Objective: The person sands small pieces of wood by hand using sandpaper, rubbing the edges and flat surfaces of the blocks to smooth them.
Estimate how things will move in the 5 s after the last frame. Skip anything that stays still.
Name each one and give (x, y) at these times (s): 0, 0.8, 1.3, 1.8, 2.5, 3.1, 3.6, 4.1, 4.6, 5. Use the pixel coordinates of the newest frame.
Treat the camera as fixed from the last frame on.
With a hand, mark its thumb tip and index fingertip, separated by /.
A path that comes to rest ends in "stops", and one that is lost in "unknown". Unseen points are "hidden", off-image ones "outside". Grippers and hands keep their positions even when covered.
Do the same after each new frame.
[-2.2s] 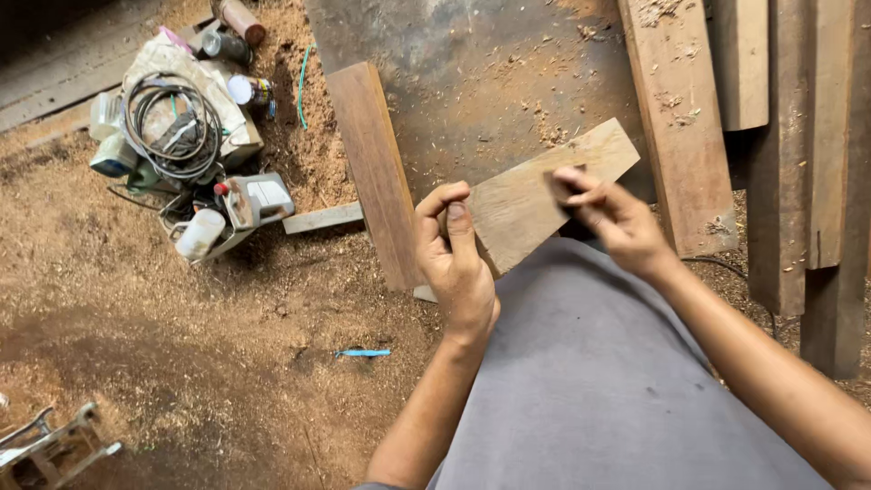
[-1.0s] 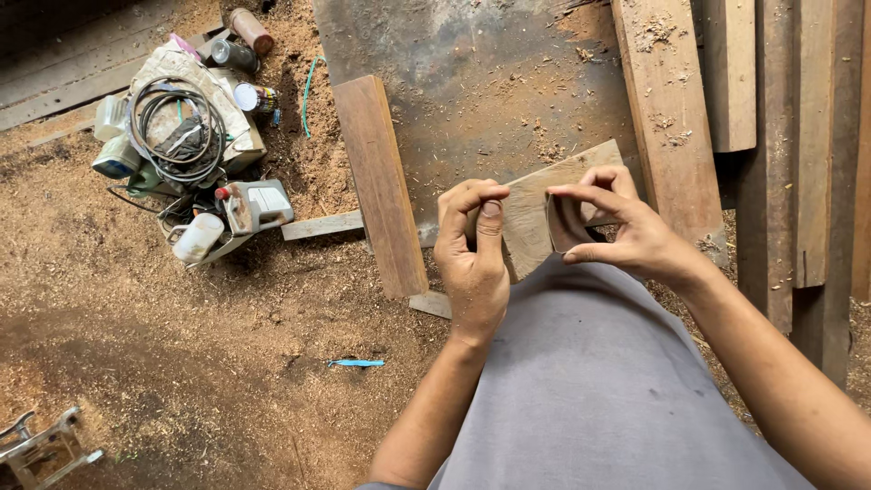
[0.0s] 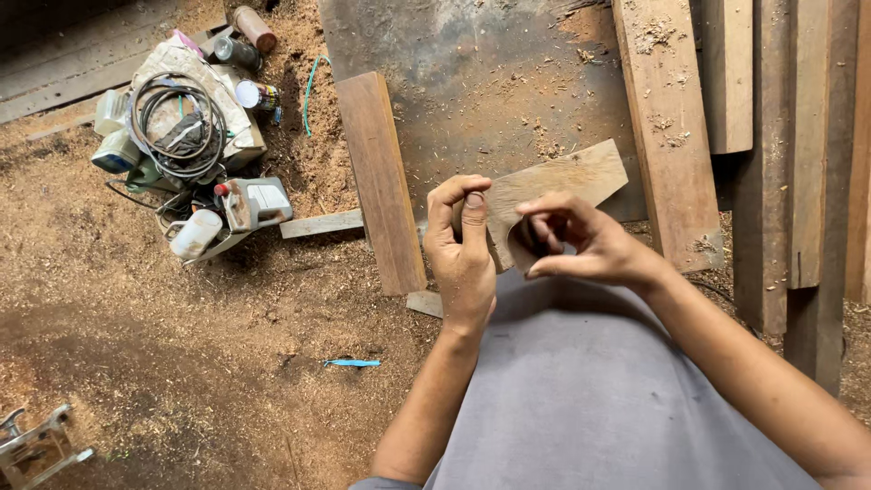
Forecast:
pale wooden board with angled ends: (528, 208) (532, 213) (531, 212) (531, 208) (540, 215) (543, 212) (544, 212) (543, 204) (551, 203) (530, 215)
curled piece of dark sandpaper: (527, 244) (556, 224) (551, 233) (526, 238) (578, 182) (579, 175) (592, 164) (546, 185) (542, 208) (556, 157)
left hand: (477, 194)/(484, 187) (484, 198)/(493, 192) (486, 198)/(493, 190) (485, 197)/(493, 189) (498, 202)/(507, 195) (493, 203)/(504, 195) (495, 203)/(504, 196) (483, 198)/(497, 191) (548, 230)/(526, 184) (492, 239)/(471, 194)
right hand: (539, 281)/(526, 215) (553, 256)/(554, 192) (550, 265)/(550, 202) (543, 272)/(530, 212) (582, 185)/(572, 159) (589, 184)/(572, 172) (596, 165)/(582, 156) (560, 191)/(543, 180) (563, 218)/(547, 206) (558, 155)/(552, 148)

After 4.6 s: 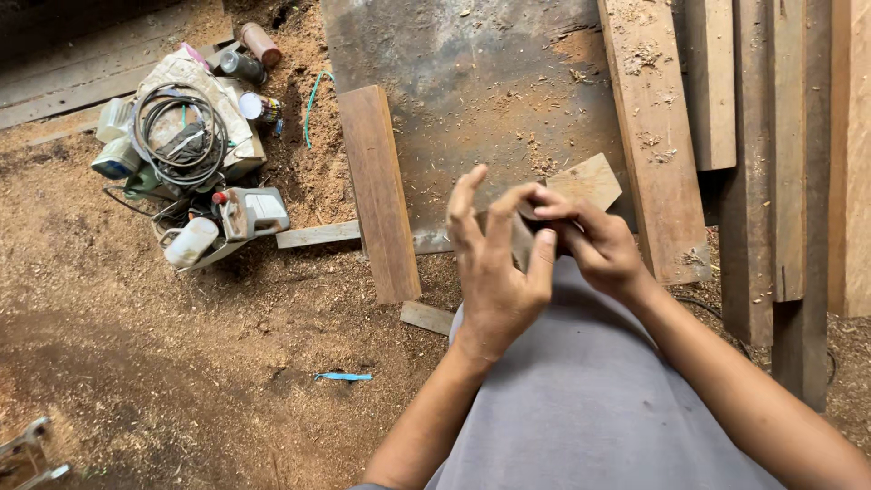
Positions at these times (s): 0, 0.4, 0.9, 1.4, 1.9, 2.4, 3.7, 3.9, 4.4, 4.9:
pale wooden board with angled ends: (547, 211) (526, 224) (522, 227) (573, 204) (576, 185) (572, 192) (563, 198) (564, 195) (576, 209) (545, 228)
curled piece of dark sandpaper: (538, 218) (550, 171) (558, 183) (510, 215) (539, 206) (517, 192) (626, 187) (625, 183) (609, 272) (571, 248)
left hand: (545, 235)/(526, 190) (491, 244)/(472, 200) (515, 268)/(519, 214) (480, 240)/(479, 194) (511, 229)/(513, 199) (507, 221)/(512, 191) (580, 200)/(597, 176) (581, 204)/(596, 172) (560, 232)/(563, 191) (566, 252)/(567, 183)
right hand: (557, 227)/(543, 216) (552, 170)/(546, 163) (567, 234)/(527, 186) (535, 233)/(515, 206) (544, 221)/(532, 187) (527, 205)/(515, 188) (624, 213)/(613, 199) (626, 212)/(617, 200) (605, 275)/(603, 286) (568, 265)/(591, 246)

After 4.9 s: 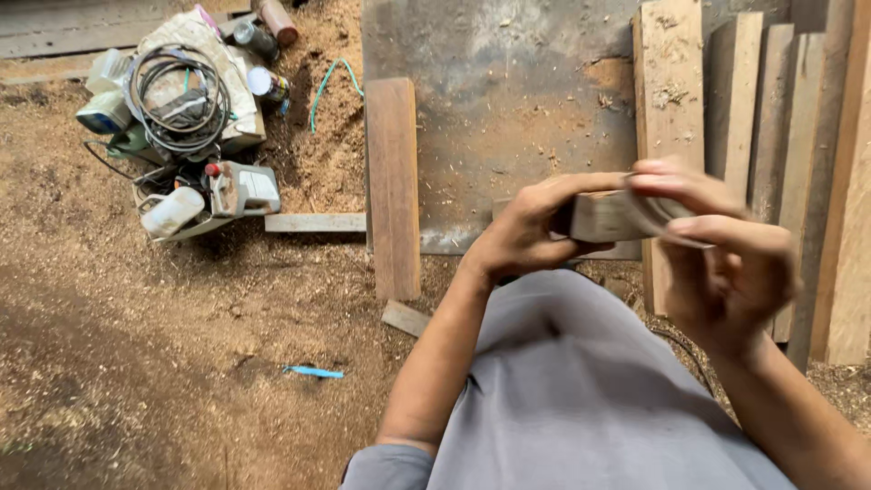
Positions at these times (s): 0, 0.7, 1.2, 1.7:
pale wooden board with angled ends: (585, 220) (552, 234) (555, 234) (536, 241)
curled piece of dark sandpaper: (663, 218) (594, 208) (549, 241) (557, 278)
left hand: (602, 247)/(617, 178) (569, 278)/(590, 171) (567, 283)/(584, 170) (574, 314)/(594, 209)
right hand: (658, 234)/(683, 218) (581, 248)/(576, 233) (549, 281)/(538, 269) (550, 322)/(541, 291)

